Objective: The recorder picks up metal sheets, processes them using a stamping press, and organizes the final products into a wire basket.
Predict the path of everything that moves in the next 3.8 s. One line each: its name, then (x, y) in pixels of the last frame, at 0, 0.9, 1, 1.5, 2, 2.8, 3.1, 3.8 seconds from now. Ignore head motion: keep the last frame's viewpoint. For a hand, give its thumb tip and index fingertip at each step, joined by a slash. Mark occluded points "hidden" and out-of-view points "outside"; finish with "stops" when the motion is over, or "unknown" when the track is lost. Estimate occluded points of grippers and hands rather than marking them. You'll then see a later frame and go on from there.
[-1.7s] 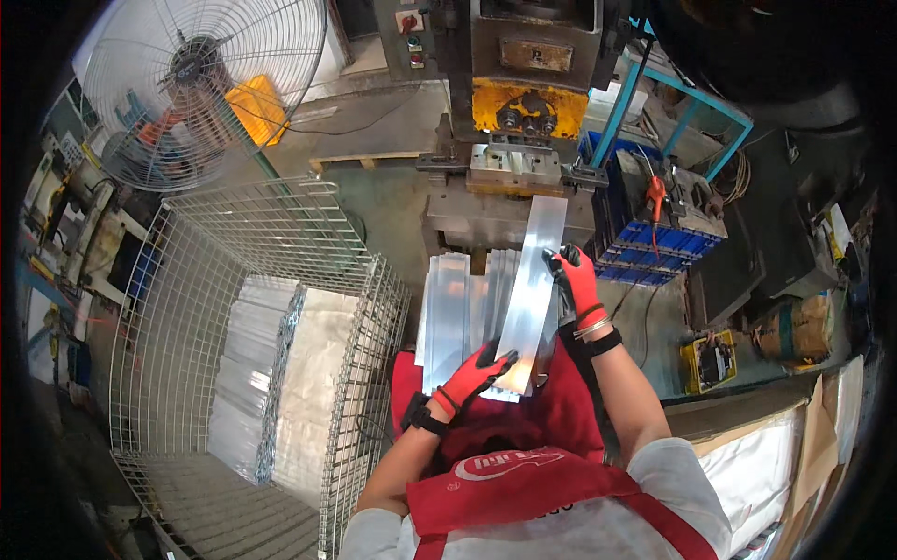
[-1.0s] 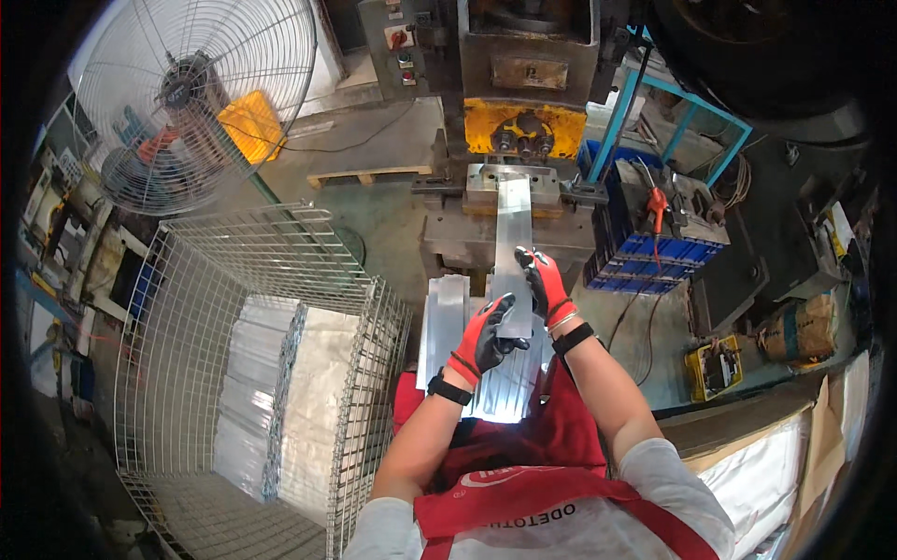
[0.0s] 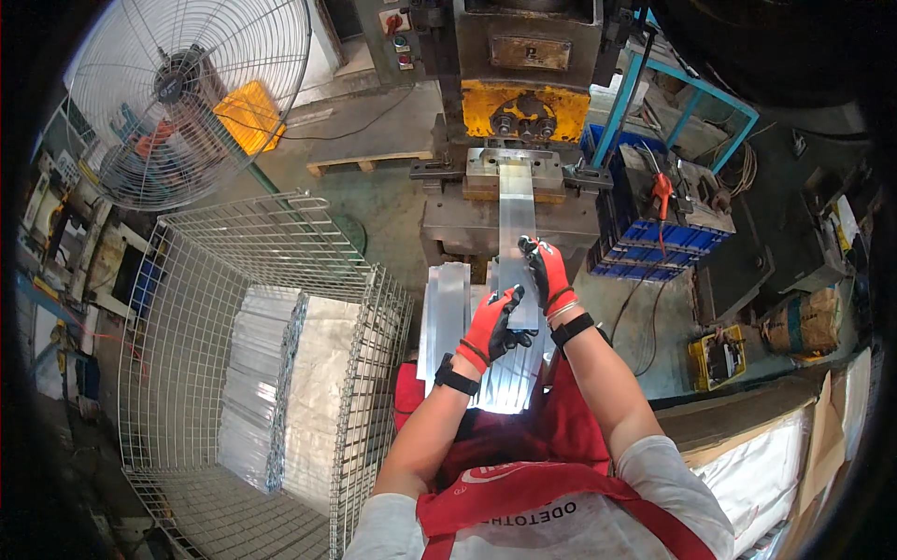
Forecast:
flat silver metal strip: (517, 238) (521, 249) (511, 271) (503, 290) (518, 246) stops
left hand: (517, 297)/(523, 292) (509, 326)/(513, 315) (489, 342)/(487, 333) (448, 317)/(420, 282) (508, 317)/(526, 305) (519, 304)/(527, 295) (517, 300)/(528, 294) (517, 291)/(532, 293)
right hand: (526, 242)/(521, 250) (529, 256)/(533, 248) (527, 275)/(556, 234) (530, 325)/(539, 312) (516, 224)/(530, 239) (521, 237)/(512, 235) (521, 237)/(513, 236) (529, 231)/(520, 233)

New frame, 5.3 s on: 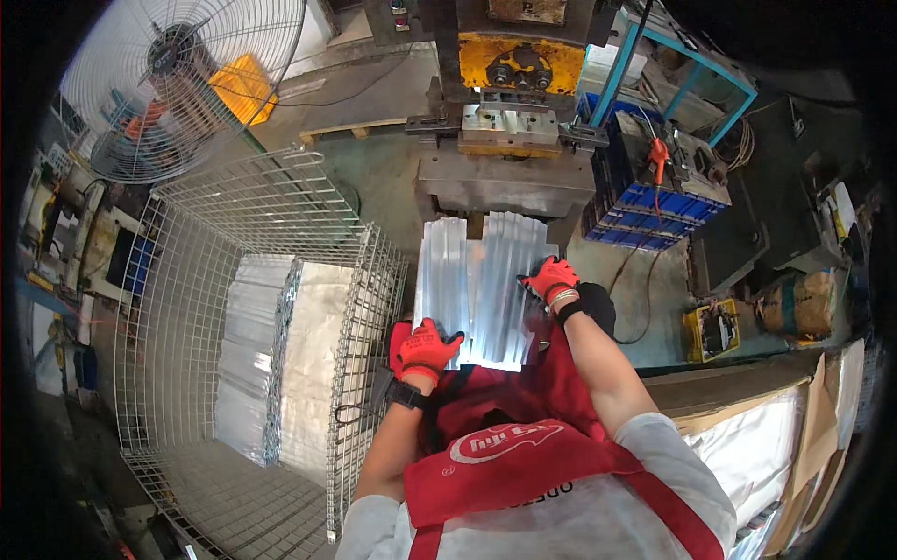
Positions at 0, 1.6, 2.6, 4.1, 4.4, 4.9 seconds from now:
flat silver metal strip: (540, 291) (525, 217) (513, 193) (516, 199) (535, 260) (491, 289)
left hand: (459, 339)/(429, 326) (508, 296)/(511, 275) (511, 242)/(526, 249) (509, 278)/(506, 264) (477, 317)/(470, 304) (464, 289)/(450, 253)
right hand: (522, 281)/(554, 258) (529, 215)/(519, 206) (517, 188)/(506, 183) (515, 205)/(525, 198) (523, 282)/(510, 237) (531, 299)/(528, 281)

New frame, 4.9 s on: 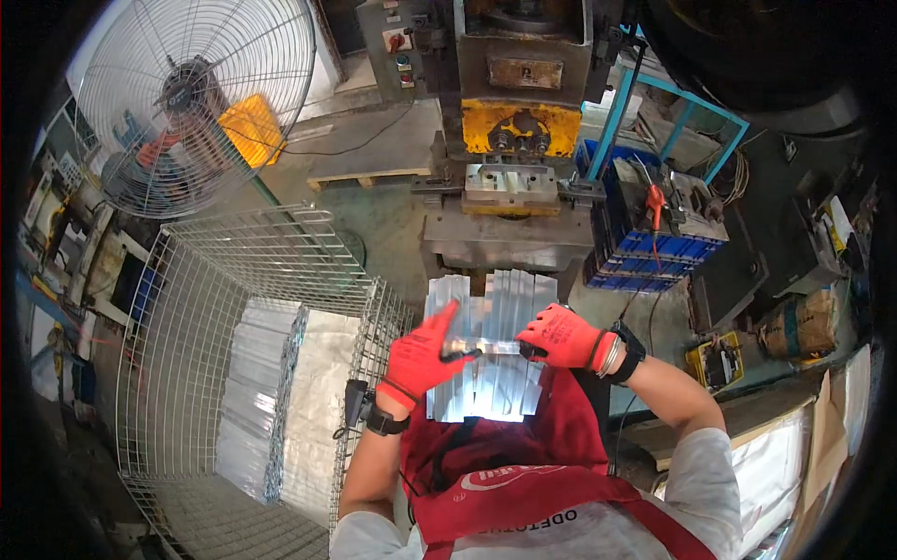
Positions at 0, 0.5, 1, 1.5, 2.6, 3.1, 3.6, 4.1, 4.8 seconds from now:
flat silver metal strip: (493, 347) (517, 261) (513, 252) (513, 252) (531, 319) (469, 349) (446, 348) (446, 348) hidden
flat silver metal strip: hidden hidden hidden hidden hidden hidden (543, 346) (557, 337) (512, 263)
left hand: (467, 348)/(454, 313) (506, 331)/(530, 327) (507, 305)/(523, 312) (509, 304)/(519, 311) (513, 383)/(514, 383) (459, 398)/(453, 393) (452, 390)/(438, 389) (451, 380)/(438, 376) (516, 353)/(512, 322)
right hand: (532, 355)/(529, 338) (524, 233)/(530, 247) (520, 235)/(510, 237) (517, 243)/(509, 242) (543, 322)/(534, 312) (520, 351)/(514, 342) (535, 336)/(567, 317) (560, 317)/(577, 310) (520, 259)/(524, 263)

